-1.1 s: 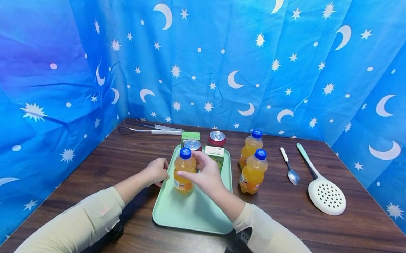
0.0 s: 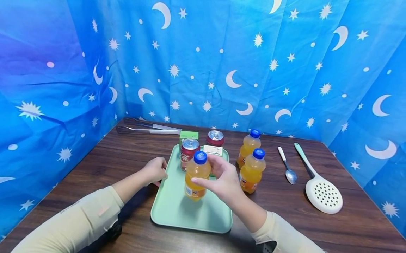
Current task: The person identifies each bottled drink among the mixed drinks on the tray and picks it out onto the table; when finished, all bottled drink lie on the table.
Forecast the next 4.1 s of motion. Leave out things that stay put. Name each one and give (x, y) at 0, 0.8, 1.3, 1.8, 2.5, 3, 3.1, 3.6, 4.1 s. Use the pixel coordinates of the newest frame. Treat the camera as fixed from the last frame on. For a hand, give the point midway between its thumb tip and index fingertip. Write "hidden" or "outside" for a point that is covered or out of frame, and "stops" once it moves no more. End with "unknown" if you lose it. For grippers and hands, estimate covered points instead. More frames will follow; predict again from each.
orange drink bottle with blue cap: (197, 177) (212, 181) (227, 183) (245, 186) (256, 194) (256, 199) stops
right hand: (200, 166) (216, 170) (232, 174) (252, 175) (264, 183) (264, 190) stops

